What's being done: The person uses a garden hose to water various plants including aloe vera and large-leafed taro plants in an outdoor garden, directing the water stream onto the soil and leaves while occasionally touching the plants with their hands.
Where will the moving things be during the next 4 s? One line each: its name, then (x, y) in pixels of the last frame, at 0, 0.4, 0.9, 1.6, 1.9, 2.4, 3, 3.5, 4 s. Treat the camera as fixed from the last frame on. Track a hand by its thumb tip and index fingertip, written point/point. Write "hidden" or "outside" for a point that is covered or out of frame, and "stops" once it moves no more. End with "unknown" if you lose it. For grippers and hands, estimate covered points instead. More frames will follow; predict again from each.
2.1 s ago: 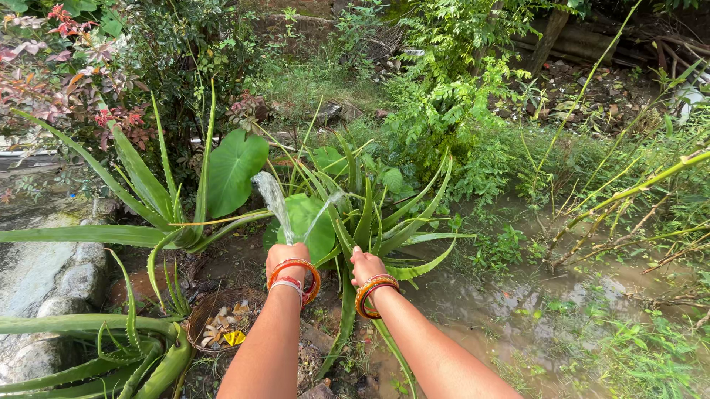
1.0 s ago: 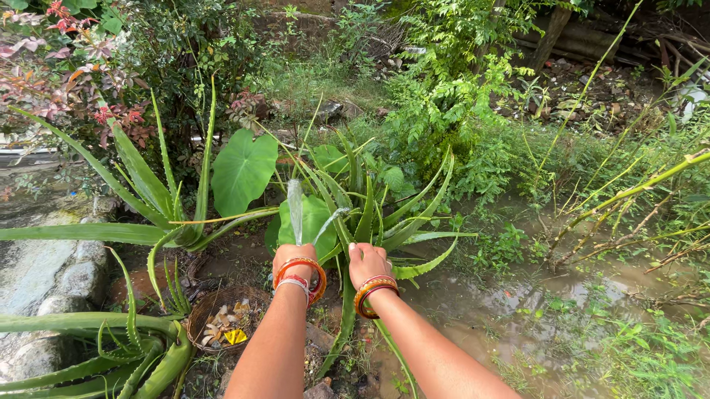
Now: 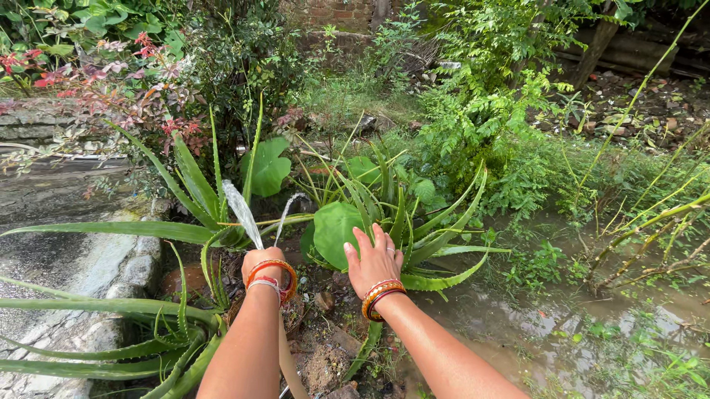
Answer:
tan garden hose: (287, 364) (275, 363) (267, 359) (264, 358) (263, 358) (264, 360) outside outside outside
left hand: (271, 254)/(270, 261) (264, 257)/(261, 263) (254, 252)/(251, 256) (247, 254)/(241, 258) (246, 255)/(239, 260) (248, 255)/(243, 261) (256, 256)/(250, 260) stops
right hand: (348, 248)/(358, 229) (345, 249)/(353, 230) (329, 252)/(336, 231) (329, 255)/(335, 233) (330, 255)/(336, 232) (328, 257)/(334, 234) (288, 241)/(295, 216) (295, 244)/(302, 218) (291, 247)/(298, 221)

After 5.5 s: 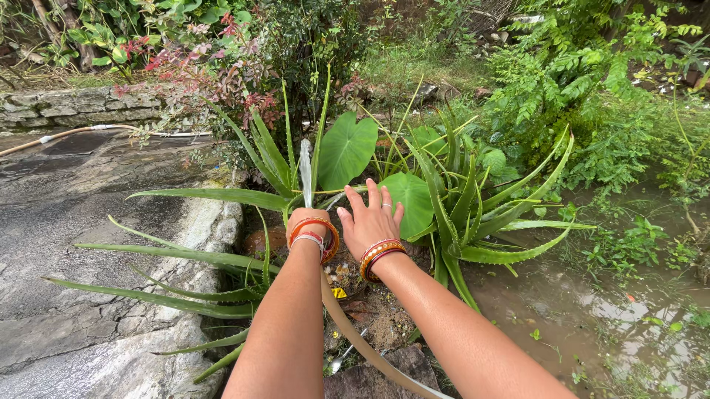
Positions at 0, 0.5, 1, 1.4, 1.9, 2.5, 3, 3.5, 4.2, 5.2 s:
tan garden hose: (356, 340) (354, 337) (356, 339) (354, 338) (356, 340) (375, 350) (381, 354) (378, 349) (375, 343) (370, 342)
left hand: (320, 216)/(314, 221) (318, 217)/(312, 222) (320, 215)/(314, 221) (319, 216)/(313, 221) (323, 215)/(315, 220) (328, 211)/(321, 217) (332, 217)/(323, 222) (306, 183)/(303, 207) (295, 177)/(294, 202) (296, 179)/(294, 204)

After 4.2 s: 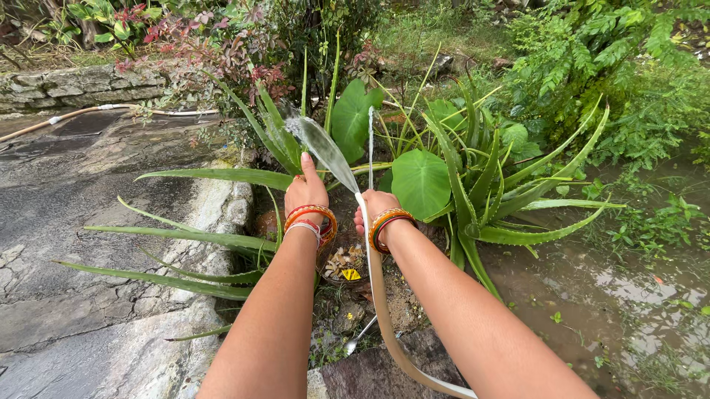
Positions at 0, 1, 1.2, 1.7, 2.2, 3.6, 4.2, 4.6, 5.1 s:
right hand: (366, 194)/(360, 204) (370, 209)/(359, 215) (371, 209)/(361, 215) (372, 210)/(362, 216) (371, 211)/(361, 217) (375, 211)/(366, 214) stops

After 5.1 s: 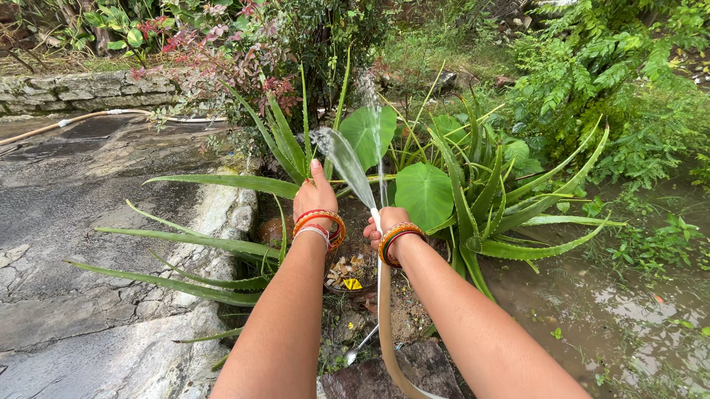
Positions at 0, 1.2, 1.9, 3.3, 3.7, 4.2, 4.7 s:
right hand: (383, 218)/(373, 221) (383, 210)/(377, 218) (385, 208)/(379, 218) (386, 206)/(381, 213) (386, 206)/(381, 212) (387, 207)/(383, 213) (376, 204)/(370, 218)

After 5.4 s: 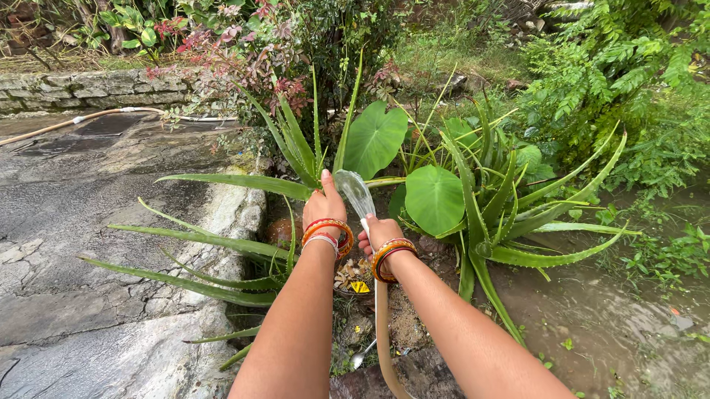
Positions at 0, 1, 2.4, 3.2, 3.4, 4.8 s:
tan garden hose: (382, 332) (382, 339) (382, 343) (388, 340) (386, 337) (402, 315)
left hand: (323, 170)/(324, 194) (325, 172)/(322, 195) (322, 170)/(322, 194) (322, 171)/(324, 194) (326, 170)/(329, 195) (386, 184)/(382, 201)
right hand: (371, 214)/(363, 238) (376, 213)/(368, 238) (375, 215)/(367, 240) (387, 209)/(380, 230) (389, 211)/(381, 234) (424, 208)/(415, 220)

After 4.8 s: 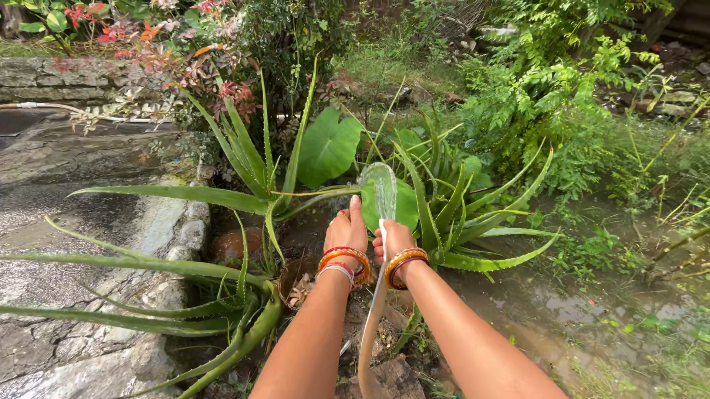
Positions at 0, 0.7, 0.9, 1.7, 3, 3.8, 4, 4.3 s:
tan garden hose: (369, 330) (378, 262) (382, 248) (411, 218) (403, 197) (408, 194) (403, 197) (396, 198)
left hand: (352, 198)/(346, 214) (288, 156)/(276, 159) (295, 144)/(277, 146) (347, 40)/(317, 40) outside/(310, 0) outside outside outside
right hand: (386, 221)/(377, 233) (349, 158)/(344, 174) (353, 145)/(347, 162) (396, 99)/(387, 110) (377, 69)/(372, 80) (395, 83)/(386, 93) (393, 85)/(382, 97) (393, 93)/(380, 104)

